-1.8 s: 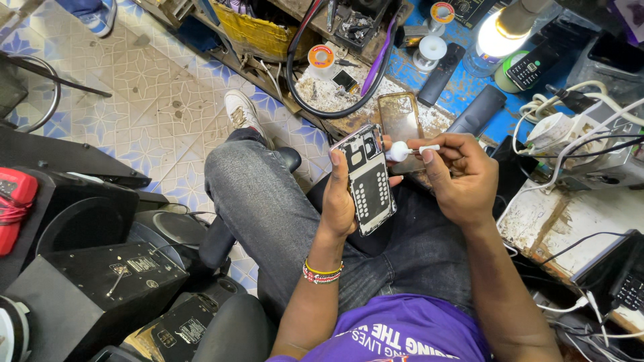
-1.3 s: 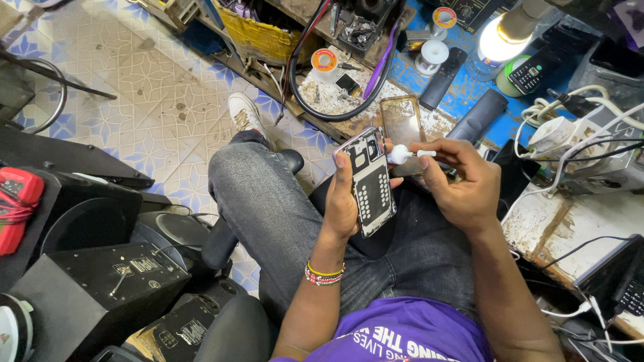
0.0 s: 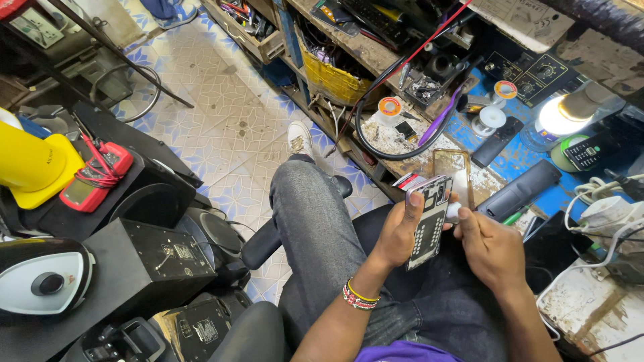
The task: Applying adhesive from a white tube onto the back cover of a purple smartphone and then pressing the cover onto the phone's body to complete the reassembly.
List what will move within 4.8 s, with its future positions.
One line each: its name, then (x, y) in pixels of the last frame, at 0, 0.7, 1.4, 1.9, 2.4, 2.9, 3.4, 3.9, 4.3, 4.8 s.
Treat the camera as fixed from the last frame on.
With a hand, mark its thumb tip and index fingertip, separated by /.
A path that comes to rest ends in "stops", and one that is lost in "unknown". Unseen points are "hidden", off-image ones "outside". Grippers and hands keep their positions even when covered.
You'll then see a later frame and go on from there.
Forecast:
white adhesive tube: (414, 185) (420, 185) (526, 170) (518, 164) stops
small white tube cap: hidden hidden (518, 190) (496, 183) stops
purple phone back cover: (428, 223) (435, 222) (420, 216) (415, 213) (416, 210) (422, 215) (424, 220) (436, 237) (450, 245) (494, 244)
purple smartphone body: hidden hidden hidden hidden hidden (412, 215) (418, 220) (418, 230) (425, 232) (434, 227)
left hand: (416, 201)/(453, 202) (429, 202)/(457, 203) (391, 186)/(442, 191) (380, 189)/(433, 185) (385, 189)/(433, 183) (392, 195)/(442, 191) (391, 192)/(443, 192) (398, 198)/(450, 196) (421, 210)/(455, 215) (424, 209)/(461, 200)
right hand: (465, 217)/(460, 243) (457, 224)/(461, 229) (522, 203)/(510, 197) (470, 250)/(428, 267) (484, 256)/(451, 254) (491, 246)/(451, 239) (486, 246)/(455, 248) (484, 261)/(419, 258) (481, 266)/(435, 256) (507, 254)/(458, 256)

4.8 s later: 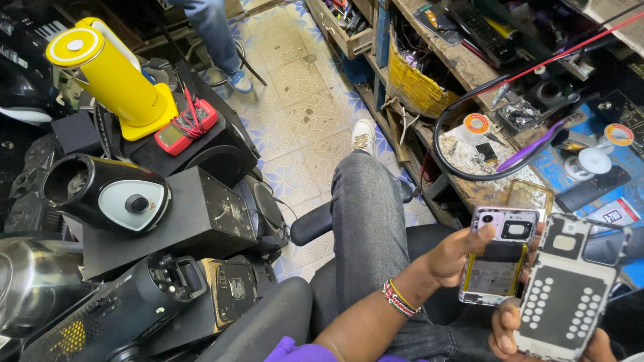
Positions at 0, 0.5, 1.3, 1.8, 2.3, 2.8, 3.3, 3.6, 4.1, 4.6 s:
purple phone back cover: (567, 292) (569, 283) (498, 247) (497, 248) stops
purple smartphone body: (497, 256) (488, 244) (495, 248) stops
left hand: (492, 234)/(536, 237) (455, 205)/(535, 217) (521, 251)/(528, 212) (516, 250)/(528, 213) (509, 247)/(526, 215) stops
right hand: (580, 306)/(518, 292) (563, 342)/(562, 287) (472, 287)/(526, 265) stops

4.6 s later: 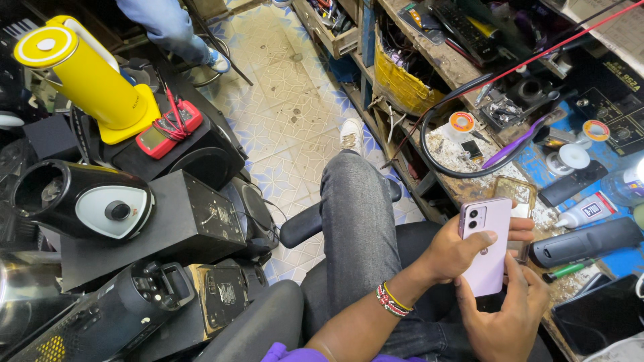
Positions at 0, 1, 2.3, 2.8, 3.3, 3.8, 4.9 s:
purple phone back cover: (484, 247) (488, 248) (487, 249) (496, 291) (491, 298) (500, 290) (504, 294)
purple smartphone body: (482, 247) (486, 248) (484, 249) (496, 291) (491, 298) (500, 290) (504, 294)
left hand: (497, 243)/(517, 212) (503, 250)/(519, 214) (502, 251)/(521, 216) (536, 303)/(543, 295) (523, 317)/(518, 309) (514, 270)/(535, 256) (518, 276)/(526, 268)
right hand: (460, 284)/(512, 262) (462, 287)/(516, 264) (463, 288)/(514, 268) (549, 275)/(559, 258) (535, 277)/(530, 265) (553, 276)/(546, 265) (533, 279)/(538, 277)

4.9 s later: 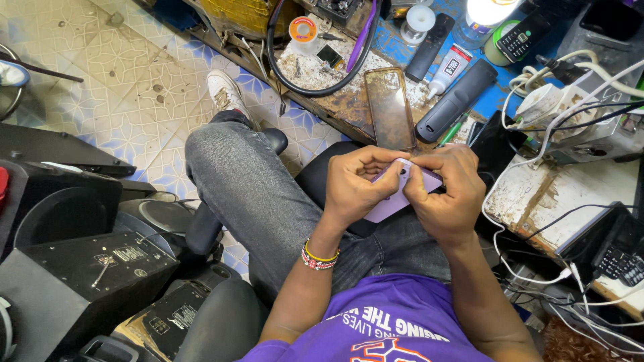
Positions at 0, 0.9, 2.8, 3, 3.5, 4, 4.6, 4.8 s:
purple phone back cover: (396, 194) (379, 181) (426, 116) (422, 126) (399, 123) (405, 137) (397, 140) (395, 140)
purple smartphone body: (396, 194) (379, 181) (423, 119) (419, 128) (396, 125) (402, 139) (394, 142) (392, 142)
left hand: (402, 171)/(405, 159) (384, 158)/(381, 146) (193, 154)/(217, 113) (194, 159)/(218, 115) outside (112, 154)/(138, 111) (119, 150)/(146, 106) (119, 149)/(145, 106)
right hand: (413, 168)/(416, 164) (404, 161)/(405, 152) (443, 131)/(408, 142) (440, 139)/(410, 136) (418, 148)/(385, 153) (421, 158)/(396, 154) (412, 160)/(391, 157) (410, 160)/(389, 153)

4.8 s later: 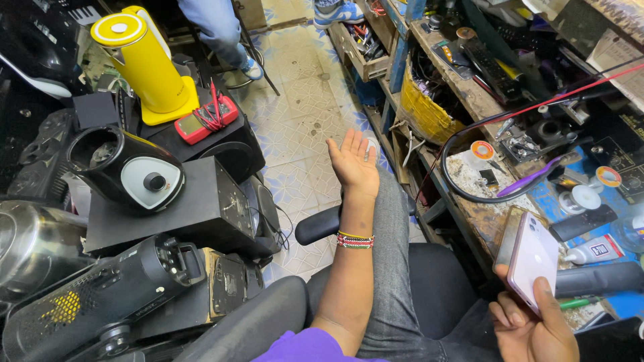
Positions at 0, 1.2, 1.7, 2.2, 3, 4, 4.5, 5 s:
purple phone back cover: (533, 262) hidden hidden hidden (504, 272) (479, 277) (464, 258) (466, 263)
purple smartphone body: (529, 262) hidden hidden hidden (504, 272) (479, 277) (464, 258) (466, 263)
left hand: (329, 147)/(354, 135) (555, 293)/(530, 319) (536, 271)/(549, 290) (523, 270)/(522, 290) (479, 213)/(521, 233) (511, 261)/(505, 247) (487, 230)/(479, 218) (501, 235)/(491, 224)

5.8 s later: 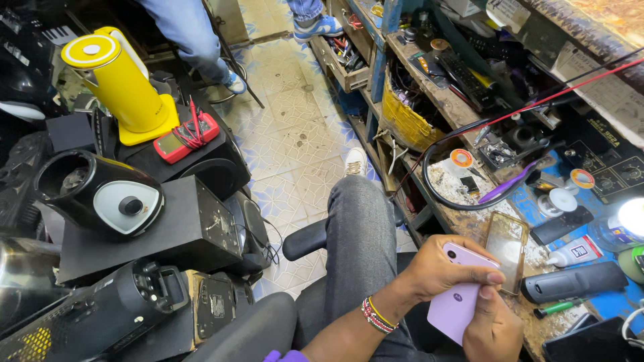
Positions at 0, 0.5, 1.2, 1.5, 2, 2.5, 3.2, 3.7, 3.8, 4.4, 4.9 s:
purple phone back cover: (461, 294) (434, 257) (457, 243) (457, 246) (459, 244) (407, 214) (417, 221) (428, 220) (433, 223) (441, 222) (454, 235)
purple smartphone body: (461, 294) (434, 257) (457, 243) (457, 246) (459, 244) (407, 214) (417, 221) (426, 220) (432, 223) (439, 222) (450, 237)
left hand: (498, 282)/(493, 269) (432, 221)/(433, 213) (469, 240)/(494, 231) (468, 244)/(498, 241) (456, 253)/(494, 248) (398, 219)/(418, 206) (413, 224)/(428, 214) (440, 227)/(448, 228) (435, 219)/(454, 230) (419, 208)/(463, 231) (476, 244)/(488, 236)
right hand: (490, 293)/(470, 299) (466, 295)/(460, 294) (487, 298)/(469, 288) (482, 307)/(466, 294) (473, 288)/(449, 312) (629, 310)/(575, 262) (613, 332)/(591, 290) (417, 286)/(423, 249) (423, 287)/(431, 252) (413, 298)/(426, 260) (430, 247)/(453, 204)

